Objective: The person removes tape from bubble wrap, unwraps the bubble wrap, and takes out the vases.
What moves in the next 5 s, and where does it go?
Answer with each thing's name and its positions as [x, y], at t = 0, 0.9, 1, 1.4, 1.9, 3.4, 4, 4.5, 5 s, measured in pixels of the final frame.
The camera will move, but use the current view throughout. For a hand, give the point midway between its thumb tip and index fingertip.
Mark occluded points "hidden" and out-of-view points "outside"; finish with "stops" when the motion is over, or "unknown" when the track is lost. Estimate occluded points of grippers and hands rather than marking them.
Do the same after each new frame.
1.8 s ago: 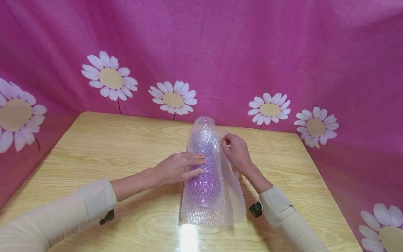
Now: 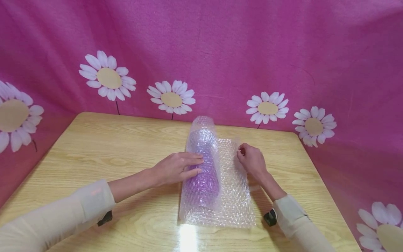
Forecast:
right hand: [239, 150] [246, 155] [246, 156] [246, 155] [247, 150] [222, 147] [214, 151] [208, 155] [206, 154]

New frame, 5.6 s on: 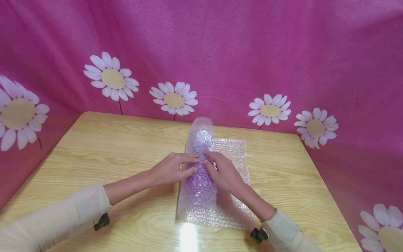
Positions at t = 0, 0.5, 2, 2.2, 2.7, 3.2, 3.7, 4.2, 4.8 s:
purple glass vase: [201, 172] [200, 171] [194, 169] [193, 169] [190, 168] [186, 167] [186, 167] [184, 166] [181, 166]
bubble wrap sheet: [214, 179] [213, 179] [210, 178] [210, 178] [209, 178] [207, 177] stops
left hand: [202, 163] [199, 163] [186, 161] [185, 161] [184, 161] [179, 162] [178, 162] [177, 162] [173, 161]
right hand: [206, 155] [204, 155] [193, 154] [192, 154] [187, 154] [180, 155] [179, 155] [177, 156] [173, 157]

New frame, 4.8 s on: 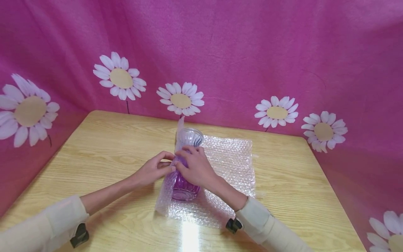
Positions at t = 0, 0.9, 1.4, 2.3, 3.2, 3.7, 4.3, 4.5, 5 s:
purple glass vase: [187, 166] [180, 165] [177, 164] [174, 164] stops
left hand: [179, 162] [170, 161] [168, 161] [164, 160] stops
right hand: [179, 157] [170, 157] [167, 157] [160, 158] [158, 157] [161, 155] [164, 153] [166, 153] [172, 152]

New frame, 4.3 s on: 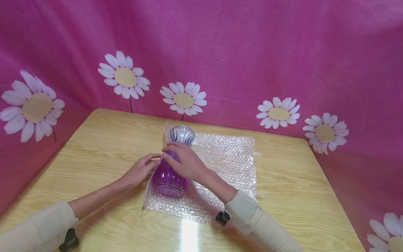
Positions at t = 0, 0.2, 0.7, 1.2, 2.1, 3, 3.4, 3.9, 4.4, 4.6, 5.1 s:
left hand: [166, 157] [166, 157] [166, 156] [165, 156] [163, 152] [160, 150] [161, 149] [164, 151] [166, 151] [167, 151] [171, 147]
right hand: [167, 152] [168, 151] [174, 150] [180, 151] [209, 161] [225, 172] [227, 174] stops

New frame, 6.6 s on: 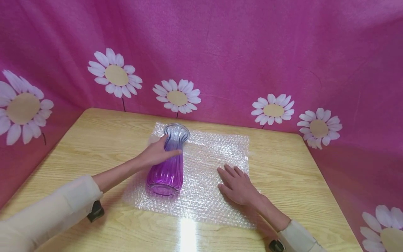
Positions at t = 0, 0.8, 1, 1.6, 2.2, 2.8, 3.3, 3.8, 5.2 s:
purple glass vase: [169, 162] [169, 162] [169, 162] [169, 161] [168, 161] [165, 162] [164, 166] [163, 171] [159, 168]
left hand: [177, 141] [180, 147] [180, 146] [181, 147] [182, 148] [180, 144] [175, 145] [173, 149] [169, 148]

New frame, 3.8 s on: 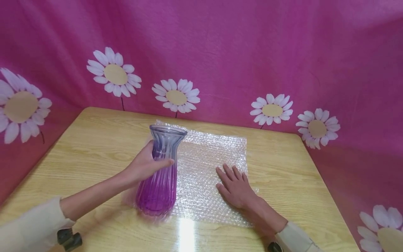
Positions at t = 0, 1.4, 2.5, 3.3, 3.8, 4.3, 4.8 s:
purple glass vase: [161, 170] [158, 168] [148, 146] [144, 134] [142, 128] [139, 122] [137, 118]
left hand: [172, 149] [168, 148] [158, 131] [151, 122] [150, 116] [146, 111] [145, 109]

